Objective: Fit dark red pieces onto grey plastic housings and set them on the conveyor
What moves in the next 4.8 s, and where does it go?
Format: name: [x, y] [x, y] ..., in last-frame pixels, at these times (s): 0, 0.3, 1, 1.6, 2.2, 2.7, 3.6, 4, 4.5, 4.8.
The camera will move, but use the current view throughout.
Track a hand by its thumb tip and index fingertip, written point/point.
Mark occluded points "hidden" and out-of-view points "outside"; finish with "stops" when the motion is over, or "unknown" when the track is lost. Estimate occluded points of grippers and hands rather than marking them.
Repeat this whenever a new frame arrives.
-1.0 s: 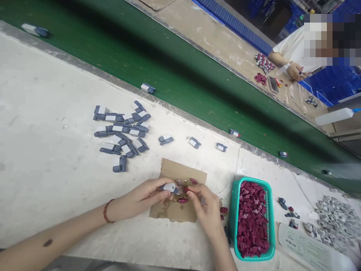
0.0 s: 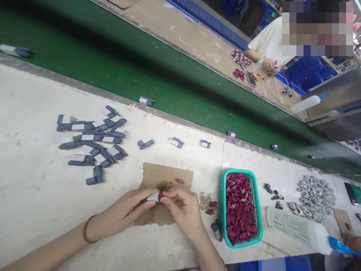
grey plastic housing: [153, 197] [169, 196] [189, 109] stops
dark red piece: [161, 196] [178, 192] [196, 111] stops
grey plastic housing: [146, 101] [146, 101] [171, 112] [145, 159] [139, 180] [145, 185] [149, 193] [155, 200] [178, 168] [179, 111]
dark red piece: hidden hidden [244, 188] [155, 198] [160, 195] [168, 188] [158, 191] [162, 199] [188, 169] [186, 111]
left hand: [157, 200]/[158, 205] [162, 196]/[164, 189] [176, 116]/[177, 111] [162, 159]/[162, 162] [155, 179]/[159, 172] [155, 183]/[162, 189] [158, 190]/[154, 202] [158, 197]/[153, 209] [180, 165]/[183, 163] [181, 114]/[182, 110]
right hand: [161, 196]/[159, 201] [216, 189]/[210, 188] [242, 188]/[238, 184] [165, 194]/[162, 199] [169, 191]/[166, 197] [179, 185]/[176, 186] [166, 189]/[162, 188] [165, 199]/[162, 207] [229, 183]/[224, 181] [239, 180]/[235, 179]

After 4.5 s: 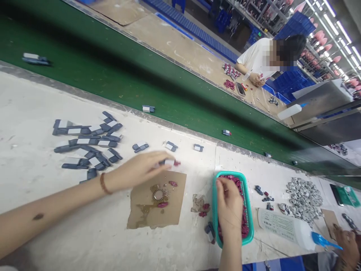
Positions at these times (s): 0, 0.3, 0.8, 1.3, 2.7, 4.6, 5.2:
grey plastic housing: [169, 162] [172, 116] [246, 141] stops
dark red piece: [177, 163] [177, 116] [194, 121] stops
grey plastic housing: [148, 109] [148, 109] [161, 111] [158, 156] [146, 182] [153, 162] [227, 137]
dark red piece: hidden hidden hidden [225, 186] [140, 186] [170, 163] [191, 123]
grey plastic housing: [36, 59] [36, 59] [36, 59] [36, 59] [36, 59] [36, 59] [170, 113]
left hand: [172, 165]/[175, 164] [175, 119]/[176, 116] [162, 112]/[164, 114] [165, 159]/[161, 162] [147, 184]/[155, 176] [160, 168]/[163, 163] [172, 117]/[176, 113]
right hand: [219, 182]/[214, 181] [228, 180]/[225, 180] [226, 185]/[224, 182] [225, 187]/[224, 184] [160, 192]/[154, 194] [217, 186]/[211, 183] [226, 188]/[223, 184]

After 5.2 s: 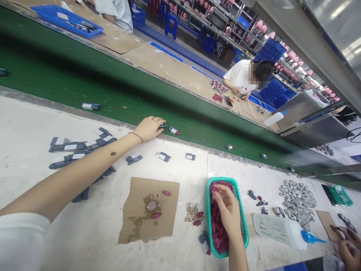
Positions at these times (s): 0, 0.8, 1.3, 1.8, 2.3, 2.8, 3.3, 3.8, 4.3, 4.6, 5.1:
grey plastic housing: [162, 125] [130, 171] [126, 179] [136, 187] [137, 189] [141, 190] [154, 136] [162, 125] stops
dark red piece: [214, 190] [145, 199] [144, 199] [156, 189] [147, 192] [149, 192] [156, 135] [162, 131] [169, 126] stops
grey plastic housing: [91, 106] [91, 106] [91, 106] [91, 106] [91, 106] [91, 106] [91, 106] [174, 133] [171, 142] [146, 170] [128, 179]
dark red piece: hidden hidden hidden hidden hidden hidden hidden hidden [198, 194] [172, 191] [148, 195]
left hand: [164, 129]/[168, 125] [142, 176]/[137, 181] [141, 188]/[143, 187] [143, 197]/[151, 198] [144, 200]/[151, 203] [146, 200]/[152, 204] [150, 136]/[150, 135] [171, 135]/[172, 132] [170, 139]/[171, 147] [154, 173]/[153, 178] [140, 186]/[141, 183]
right hand: [216, 191]/[213, 189] [153, 201]/[148, 208] [154, 201]/[150, 208] [163, 193]/[160, 195] [154, 195]/[151, 199] [156, 196]/[153, 202] [207, 195]/[201, 191] [216, 192]/[212, 191] [199, 196]/[195, 193] [177, 190]/[176, 192] [155, 202]/[149, 205]

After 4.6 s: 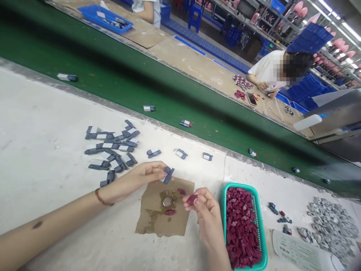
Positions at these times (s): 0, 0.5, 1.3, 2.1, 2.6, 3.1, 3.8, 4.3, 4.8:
grey plastic housing: [168, 175] [156, 184] [157, 191] [150, 203] [159, 201] [182, 138] [244, 148] stops
dark red piece: [191, 199] [167, 197] [171, 196] [157, 200] [166, 203] [192, 140] [248, 151] stops
grey plastic housing: [149, 108] [149, 108] [149, 108] [149, 108] [149, 108] [149, 108] [213, 136] [151, 166] [153, 188]
dark red piece: hidden hidden hidden hidden hidden hidden [219, 209] [165, 200] [166, 198]
left hand: [172, 173]/[170, 177] [158, 185]/[159, 180] [158, 194]/[163, 190] [157, 191]/[146, 214] [164, 204]/[160, 214] [183, 137]/[180, 138] [209, 139]/[212, 136] [165, 175]/[163, 164] [161, 193]/[158, 184]
right hand: [194, 196]/[193, 196] [171, 203]/[165, 205] [177, 201]/[174, 204] [165, 206]/[160, 208] [169, 205]/[165, 210] [235, 205]/[228, 199] [214, 208]/[208, 205] [170, 201]/[161, 205] [173, 201]/[167, 202]

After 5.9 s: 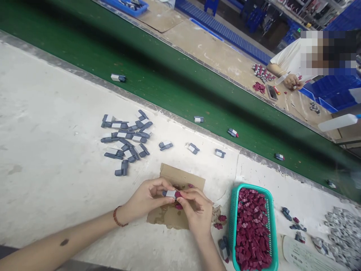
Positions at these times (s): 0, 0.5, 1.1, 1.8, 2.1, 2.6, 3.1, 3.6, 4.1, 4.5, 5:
grey plastic housing: [169, 193] [180, 203] [203, 123] [275, 160] stops
dark red piece: [178, 194] [193, 207] [207, 126] [226, 134] stops
grey plastic housing: [199, 120] [199, 120] [199, 120] [221, 146] [182, 164] [171, 183] [173, 194] [173, 195] [177, 205] [184, 135] [193, 120]
dark red piece: hidden hidden hidden [251, 231] [190, 206] [176, 196] [184, 195] [180, 196] [188, 207] [189, 137] [194, 132]
grey plastic housing: [118, 78] [118, 78] [118, 78] [118, 78] [118, 78] [118, 78] [118, 78] [118, 78] [118, 78] [118, 78] [212, 125]
left hand: [177, 200]/[170, 194] [178, 207]/[174, 201] [201, 122]/[201, 122] [224, 155]/[223, 148] [191, 176]/[185, 164] [176, 190]/[172, 179] [176, 199]/[174, 193] [178, 200]/[174, 196] [179, 210]/[175, 206] [186, 136]/[181, 132] [209, 127]/[211, 122]
right hand: [180, 196]/[177, 198] [185, 206]/[179, 205] [251, 224]/[242, 219] [243, 220]/[236, 220] [192, 198]/[187, 206] [180, 196]/[177, 206] [193, 188]/[188, 198] [185, 191]/[181, 202] [185, 202]/[181, 213] [246, 211]/[241, 207] [249, 209]/[245, 207]

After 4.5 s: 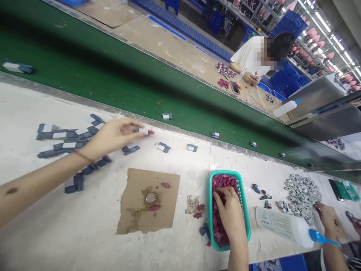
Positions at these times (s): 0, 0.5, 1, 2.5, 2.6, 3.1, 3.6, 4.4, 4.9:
grey plastic housing: [143, 131] [148, 114] stops
dark red piece: [151, 132] [151, 126] [151, 117] stops
grey plastic housing: [167, 116] [177, 119] [169, 141] [137, 183] [140, 183] [142, 188] [143, 191] [165, 139] [177, 118]
dark red piece: hidden [219, 189] [191, 192] [147, 194] [149, 192] [157, 188] [149, 189] [174, 139] [183, 119]
left hand: [148, 132]/[144, 129] [177, 121]/[179, 117] [175, 147]/[172, 145] [141, 188]/[139, 181] [141, 187]/[143, 180] [143, 189]/[148, 187] [142, 191]/[150, 188] [171, 142]/[171, 140] [168, 116]/[170, 112]
right hand: [218, 191]/[215, 190] [219, 189]/[217, 188] [192, 191]/[190, 194] [151, 193]/[150, 205] [151, 192]/[149, 204] [160, 182]/[163, 190] [150, 184]/[154, 192] [218, 190]/[213, 190] [218, 194]/[215, 197]

